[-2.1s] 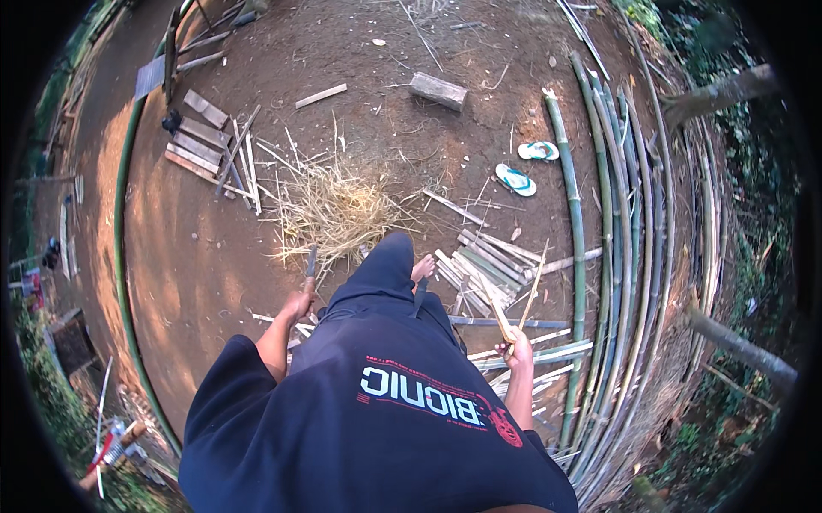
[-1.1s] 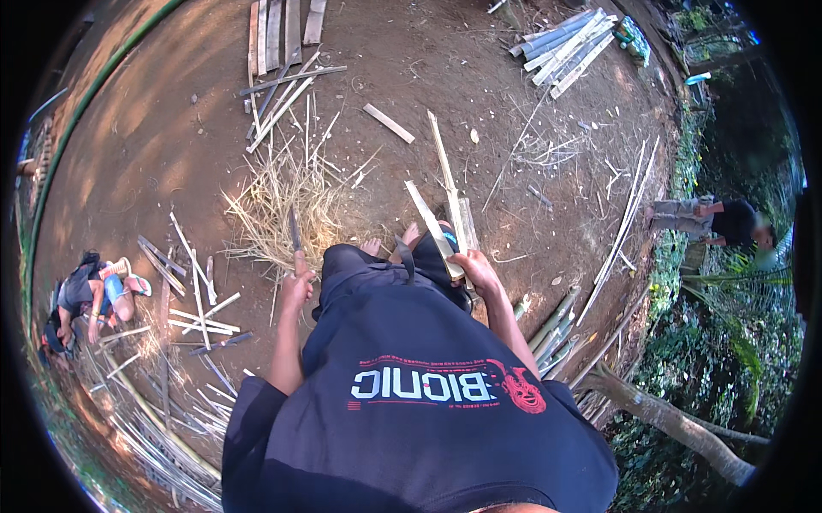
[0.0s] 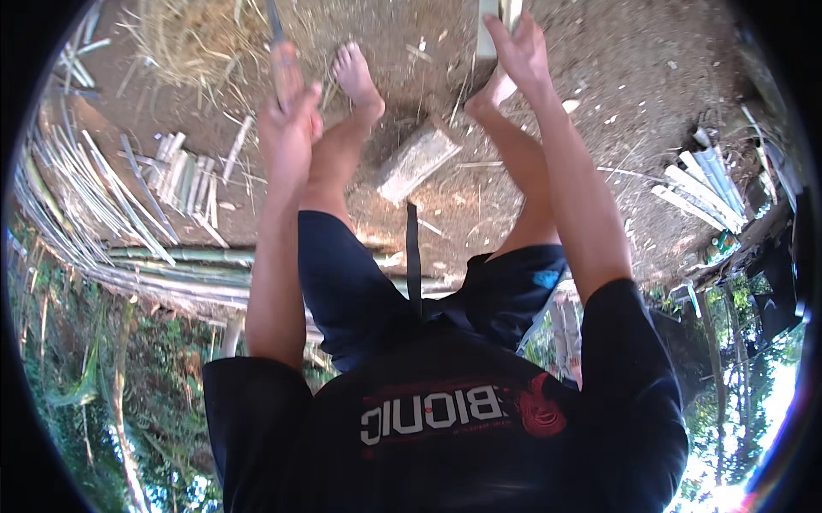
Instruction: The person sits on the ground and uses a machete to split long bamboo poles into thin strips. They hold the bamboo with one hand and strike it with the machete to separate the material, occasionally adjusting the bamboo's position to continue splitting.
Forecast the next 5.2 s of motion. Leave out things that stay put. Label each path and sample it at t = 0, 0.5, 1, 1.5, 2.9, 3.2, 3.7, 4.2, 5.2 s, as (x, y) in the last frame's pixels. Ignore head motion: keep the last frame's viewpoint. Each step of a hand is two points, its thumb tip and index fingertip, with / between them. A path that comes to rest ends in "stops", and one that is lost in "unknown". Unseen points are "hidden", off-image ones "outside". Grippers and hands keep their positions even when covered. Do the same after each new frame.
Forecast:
machete with red wooden handle: (279, 38) (237, 46) (212, 71) (139, 179) (176, 184) (216, 255) (161, 229) (162, 186) outside
long bamboo slat with dark skin: (487, 26) (430, 25) outside outside (331, 110) (298, 139) (283, 122) (261, 178) (169, 143)
long pale bamboo slat: hidden (431, 17) outside (424, 17) stops
short pale bamboo slat: (511, 13) outside stops
left hand: (316, 82)/(306, 96) (255, 91)/(262, 62) (233, 106)/(236, 87) (156, 175)/(168, 162) (231, 194)/(216, 174) (279, 262)/(254, 246) (241, 221)/(208, 209) (239, 191)/(205, 180) (70, 281)/(88, 242)
right hand: (488, 19)/(506, 19) (426, 50)/(433, 48) (432, 37)/(439, 40) (414, 48)/(423, 47) (323, 136)/(317, 147) (277, 159)/(277, 175) (245, 145)/(247, 164) (180, 232)/(185, 179) outside

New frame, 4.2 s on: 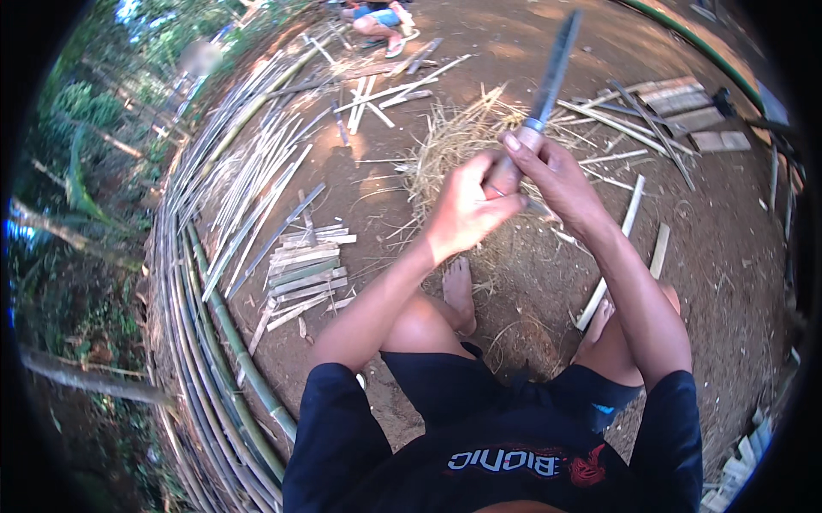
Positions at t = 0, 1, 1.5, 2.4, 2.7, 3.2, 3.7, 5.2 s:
machete with red wooden handle: (537, 118) (670, 142) (676, 141) (720, 166) (721, 166) (717, 165) (628, 155) (520, 193)
long bamboo slat with dark skin: (542, 212) (492, 149) (461, 116) (468, 182) (478, 166) (470, 169) (444, 199) (418, 211)
left hand: (522, 202)/(507, 174) (391, 52)/(419, 79) (416, 39)/(422, 68) (381, 52)/(393, 95) (405, 45)/(413, 89) (368, 41)/(388, 88) (350, 118)/(371, 149) (332, 195)/(326, 186)
right hand: (509, 139)/(505, 155) (681, 122)/(664, 114) (686, 130)/(672, 124) (691, 129)/(678, 126) (688, 128)/(674, 124) (685, 127)/(668, 124) (617, 148)/(610, 152) (528, 226)/(530, 224)

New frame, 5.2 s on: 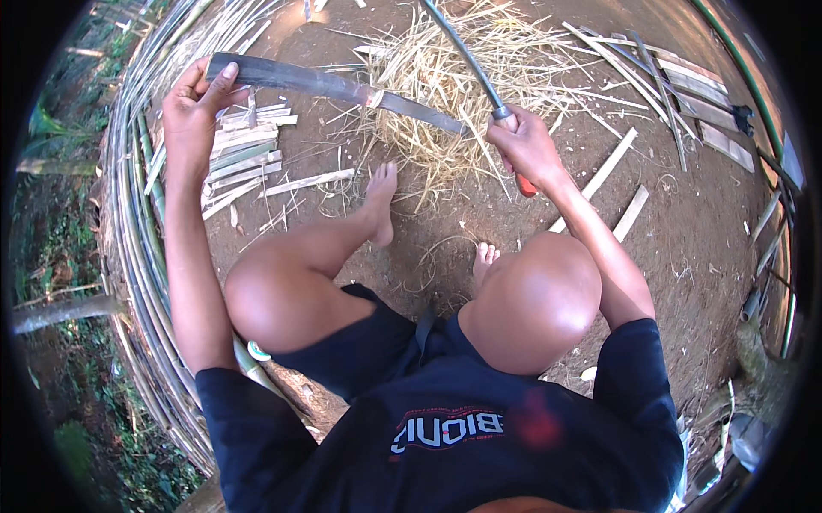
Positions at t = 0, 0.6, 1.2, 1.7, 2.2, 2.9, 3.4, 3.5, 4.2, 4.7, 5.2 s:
machete with red wooden handle: (488, 92) (433, 121) (393, 170) (470, 152) (489, 161) (415, 176) (473, 154) (459, 158) (455, 160) (371, 165) (398, 144)
long bamboo slat with dark skin: (344, 90) (323, 117) (330, 137) (344, 140) (333, 134) (343, 129) (354, 126) (350, 128) (339, 131) (336, 140) (346, 140)
left hand: (231, 68)/(232, 58) (231, 125)/(229, 115) (215, 162)/(212, 156) (203, 171)/(206, 165) (196, 165)/(198, 147) (205, 175)/(215, 151) (201, 167)/(209, 143) (200, 166)/(209, 141) (218, 152)/(209, 133) (244, 160)/(231, 157) (260, 164)/(238, 160)
right hand: (488, 133)/(492, 132) (459, 170)/(458, 164) (446, 186)/(446, 186) (484, 181)/(482, 181) (493, 186)/(497, 187) (461, 193)/(460, 193) (489, 185)/(488, 186) (493, 188)/(492, 190) (465, 196)/(471, 196) (420, 189)/(431, 186) (443, 176)/(443, 173)

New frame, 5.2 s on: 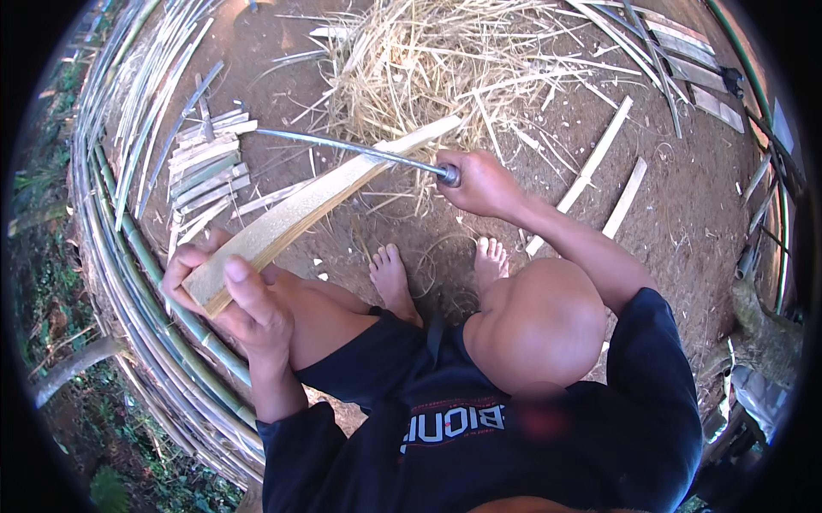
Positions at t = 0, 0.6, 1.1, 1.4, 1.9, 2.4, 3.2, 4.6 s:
machete with red wooden handle: (385, 155) (378, 152) (355, 197) (403, 167) (389, 178) (407, 173) (478, 146) (467, 143)
long bamboo slat with dark skin: (327, 190) (329, 188) (320, 203) (344, 197) (361, 195) (355, 186) (348, 166) (333, 156)
left hand: (224, 257)/(194, 247) (223, 256)/(198, 249) (220, 257)/(198, 255) (241, 295)/(206, 290) (251, 305)/(215, 309) (223, 294)/(199, 300) (183, 268)/(159, 254) (170, 250)/(159, 228)
right hand: (443, 188)/(443, 185) (437, 188)/(438, 189) (441, 192)/(436, 193) (466, 203)/(461, 201) (452, 201)/(453, 196) (460, 200)/(459, 198) (500, 179)/(497, 176) (484, 180)/(481, 179)

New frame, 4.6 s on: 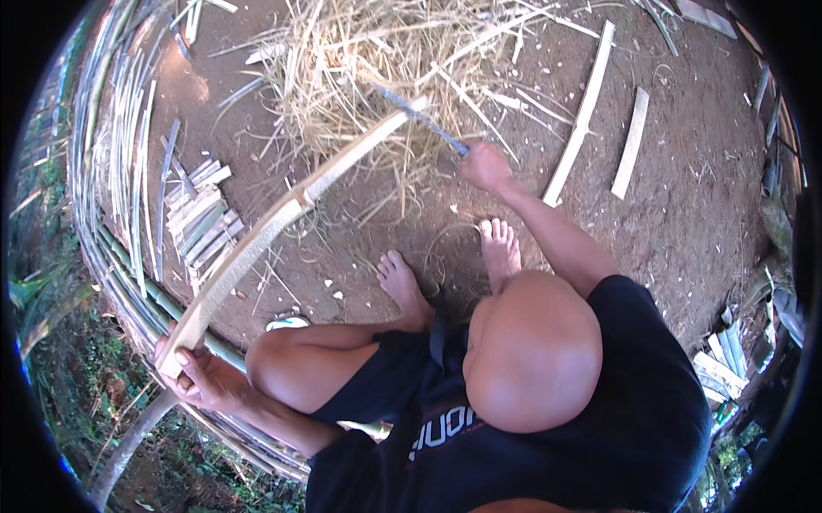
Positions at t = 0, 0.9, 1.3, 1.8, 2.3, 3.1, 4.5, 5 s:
machete with red wooden handle: (434, 127) (410, 166) (441, 175) (333, 200) (354, 225) (397, 154) (461, 134) (363, 57)
long bamboo slat with dark skin: (285, 212) (317, 243) (331, 271) (270, 308) (309, 276) (271, 244) (203, 208) (186, 173)
left hand: (177, 364)/(163, 345) (231, 410)/(230, 405) (259, 429)/(268, 427) (215, 370)/(188, 347) (240, 422)/(219, 395) (187, 376)/(166, 348) (83, 312)/(81, 294) (63, 192)/(61, 165)
right hand: (464, 162)/(461, 160) (443, 200)/(455, 199) (473, 217)/(487, 213) (400, 255)/(414, 233) (427, 224)/(424, 221) (449, 206)/(454, 206) (473, 169)/(488, 177) (387, 134)/(413, 167)

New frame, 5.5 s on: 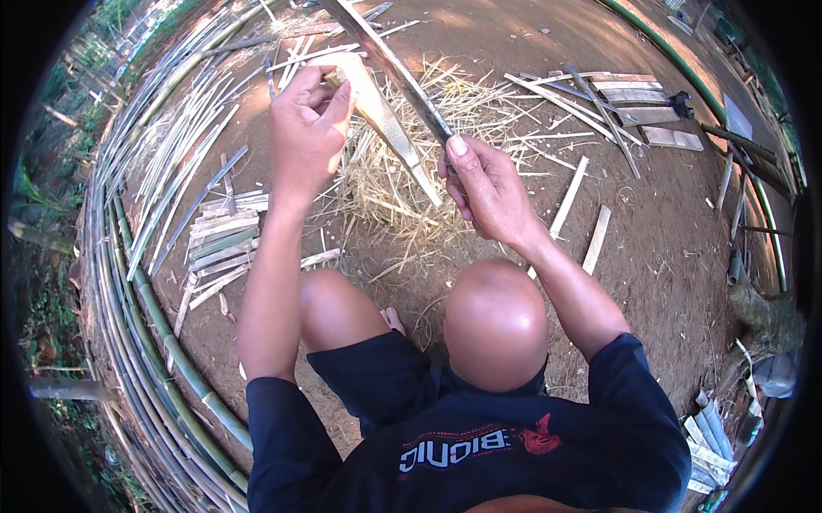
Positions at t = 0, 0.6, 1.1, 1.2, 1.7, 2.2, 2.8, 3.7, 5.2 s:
machete with red wooden handle: (424, 109) (436, 97) (460, 87) (470, 82) (495, 83) (481, 118) (440, 143) (429, 174) (439, 198)
long bamboo slat with dark skin: (383, 118) (407, 124) (425, 121) (433, 122) (442, 122) (447, 122) (413, 124) (405, 145) (381, 163)
left hand: (350, 83)/(351, 66) (389, 83)/(389, 65) (417, 70)/(404, 49) (428, 69)/(412, 48) unknown
right hand: (454, 144)/(446, 181) (469, 137)/(455, 171) (488, 126)/(484, 173) (496, 124)/(493, 170) (529, 127)/(519, 177) (512, 156)/(503, 193) (471, 172)/(470, 212) (439, 189)/(448, 221) (450, 212)/(463, 234)

